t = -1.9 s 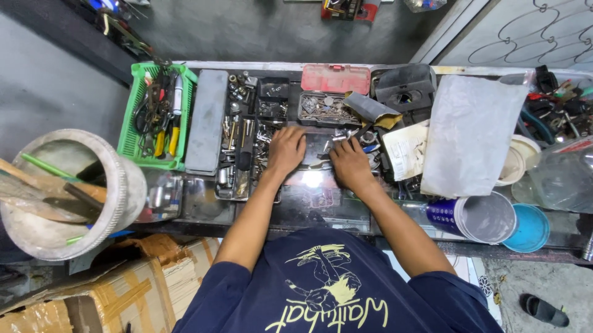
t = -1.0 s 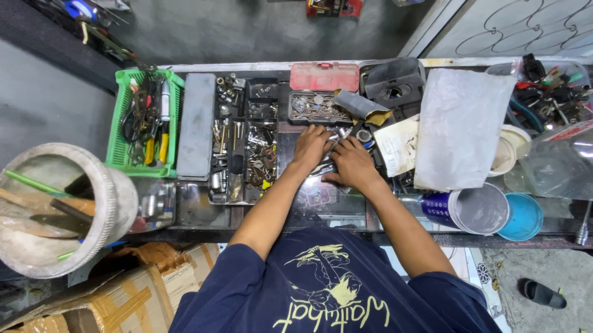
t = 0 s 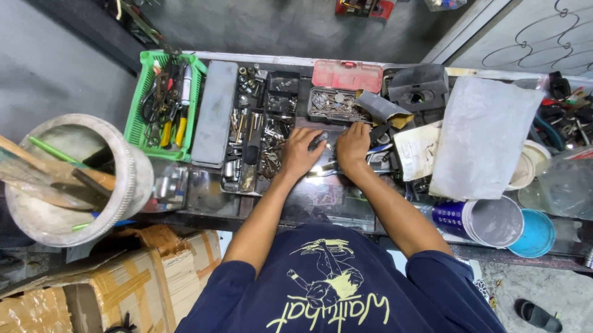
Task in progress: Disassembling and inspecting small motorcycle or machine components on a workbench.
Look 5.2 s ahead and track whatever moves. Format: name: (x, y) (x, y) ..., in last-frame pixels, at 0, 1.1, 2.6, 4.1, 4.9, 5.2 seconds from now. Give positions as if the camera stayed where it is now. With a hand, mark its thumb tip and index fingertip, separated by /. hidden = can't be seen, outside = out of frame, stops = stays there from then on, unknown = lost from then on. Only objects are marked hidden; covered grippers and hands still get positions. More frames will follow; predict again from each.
long gray case lid: (215, 113) (215, 113) (200, 112) (191, 107) (235, 135) (226, 136)
chrome socket: (322, 140) (274, 156) (193, 171) hidden hidden (192, 184)
left hand: (324, 142)/(320, 130) (270, 158)/(275, 151) (200, 169)/(193, 159) (191, 169)/(190, 157) (208, 188)/(199, 169) (198, 182)/(197, 175)
right hand: (345, 135)/(352, 131) (298, 151)/(299, 137) (206, 101)/(193, 84) (192, 67)/(184, 44) (265, 108)/(263, 88) (239, 118)/(235, 99)

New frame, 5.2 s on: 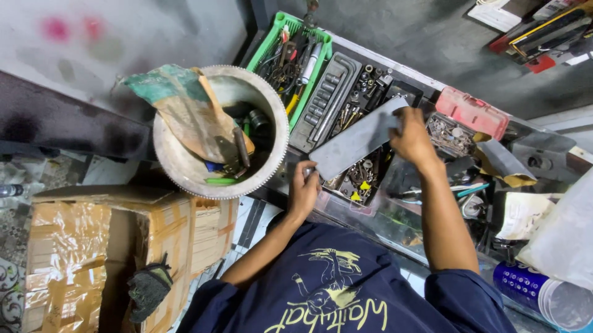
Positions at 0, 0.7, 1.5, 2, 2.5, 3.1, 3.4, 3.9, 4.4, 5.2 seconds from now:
chrome socket: hidden hidden hidden hidden hidden (301, 149) (306, 146) (310, 131) hidden hidden
left hand: (317, 173)/(316, 164) (313, 149)/(317, 156) (298, 155)/(301, 163) (309, 159)/(307, 158) (309, 158)/(305, 153) (307, 157)/(305, 155) (311, 153)/(305, 143) (310, 140)/(306, 135) (307, 147)/(303, 138) (340, 180)/(330, 146)
right hand: (393, 131)/(398, 112) (310, 160)/(306, 139) (303, 148)/(293, 127) (307, 144)/(293, 132) (309, 141)/(305, 138) (304, 138)/(299, 133) (314, 150)/(309, 141) (315, 141)/(315, 131) (306, 130)/(310, 122) (362, 142)/(381, 128)

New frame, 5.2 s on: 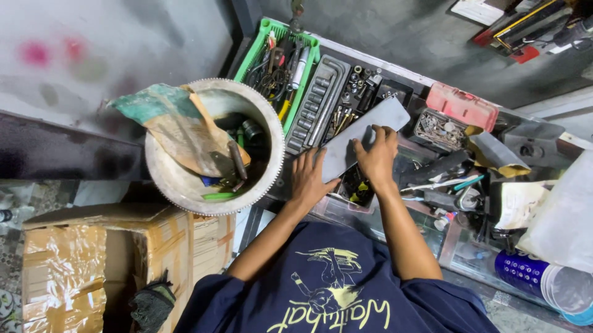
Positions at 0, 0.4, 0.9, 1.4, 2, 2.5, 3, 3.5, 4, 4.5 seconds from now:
long gray case lid: (359, 140) (357, 138) (313, 109) (315, 118) (308, 117) stops
crumpled white rag: hidden hidden hidden hidden hidden hidden (473, 176) (468, 177) (482, 177) (434, 191)
flat black strip: (435, 168) (435, 168) (435, 168) (435, 168) (435, 168) (454, 168) (441, 163) (435, 160) (415, 163) (389, 156)
left hand: (337, 181)/(323, 149) (335, 180)/(319, 158) (309, 162)/(290, 157) (321, 167)/(299, 153) (408, 195)/(409, 180) (463, 194)/(467, 173) (466, 176)/(465, 164) (455, 170)/(455, 163) (437, 170)/(437, 156) (412, 168)/(412, 159)
right hand: (356, 141)/(373, 126) (353, 144)/(378, 126) (305, 158)/(319, 131) (324, 176)/(333, 153) (412, 199)/(428, 182) (470, 208)/(478, 197) (482, 199)/(486, 192) (463, 184)/(486, 173) (487, 188)/(502, 177) (439, 203)/(446, 190)

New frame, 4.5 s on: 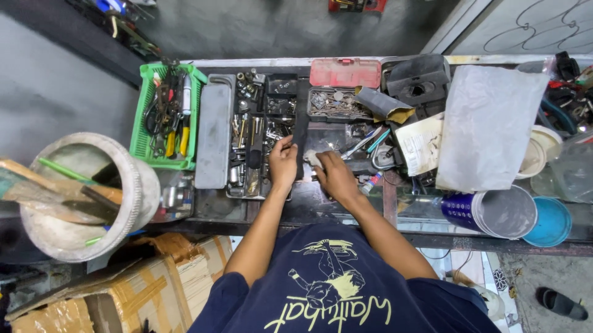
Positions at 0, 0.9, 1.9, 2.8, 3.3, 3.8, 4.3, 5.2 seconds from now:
crumpled white rag: (312, 159) (270, 171) (237, 181) (229, 191) (228, 193) (230, 180) (230, 185) (235, 185)
left hand: (295, 145)/(293, 136) (250, 181)/(247, 170) (221, 185)/(226, 169) (215, 198)/(215, 192) (216, 202)/(217, 189) (209, 196)/(209, 188) (209, 203)/(210, 189) (218, 203)/(219, 184)
right hand: (316, 168)/(318, 154) (275, 181)/(275, 170) (234, 192)/(229, 177) (219, 212)/(222, 195) (224, 196)/(221, 193) (218, 192)/(228, 182) (226, 199)/(225, 186) (223, 200)/(225, 189)

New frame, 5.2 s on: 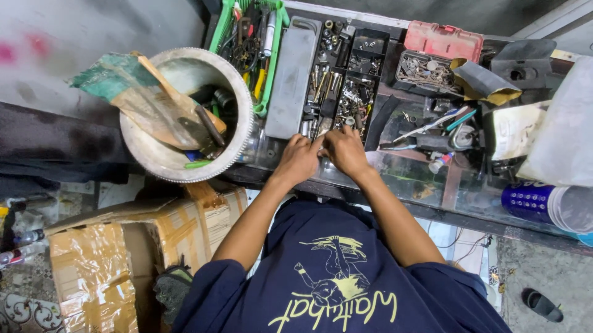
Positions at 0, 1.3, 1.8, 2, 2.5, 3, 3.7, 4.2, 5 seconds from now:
bunch of toothbrushes and thin tools: (425, 128) (425, 128) (412, 137) (402, 145) (398, 121) (375, 134) (369, 139) (372, 137) (376, 151)
left hand: (314, 154)/(320, 135) (403, 151)/(406, 144) (412, 150)/(420, 140) (413, 147)/(424, 140) (416, 136)/(418, 118) (409, 127)/(405, 106) (409, 149)/(407, 145) (408, 144)/(408, 142) (411, 122)/(413, 127)
right hand: (320, 153)/(325, 141) (416, 151)/(419, 142) (453, 137)/(446, 128) (448, 136)/(441, 132) (451, 121)/(451, 115) (410, 136)/(406, 131) (401, 153)/(398, 151) (405, 163)/(411, 149) (452, 135)/(473, 119)

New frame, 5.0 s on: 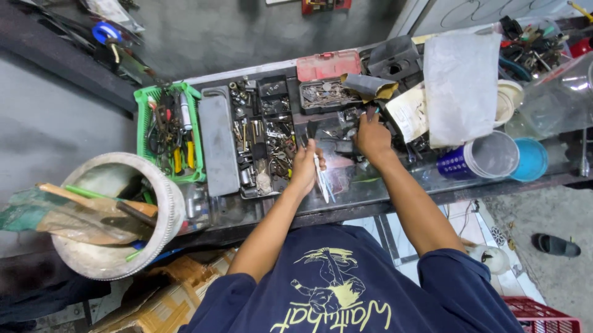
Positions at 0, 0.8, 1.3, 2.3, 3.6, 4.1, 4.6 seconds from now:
bunch of toothbrushes and thin tools: (318, 168) (312, 168) (319, 165) (310, 144) (319, 150) stops
teal toothbrush: hidden (374, 108) (377, 120) (318, 135) (324, 150) (325, 146) (323, 152)
left hand: (311, 141)/(317, 144) (314, 145)/(320, 144) (317, 144)/(324, 142) (308, 127)/(317, 117) (332, 153)/(335, 146) (337, 149)/(337, 139) (319, 166)/(327, 153)
right hand: (355, 136)/(364, 116) (367, 121)/(368, 115) (364, 132)/(368, 125) (335, 161)/(337, 159) (327, 165)/(326, 160) (314, 169)/(314, 152) (310, 179)/(309, 171)

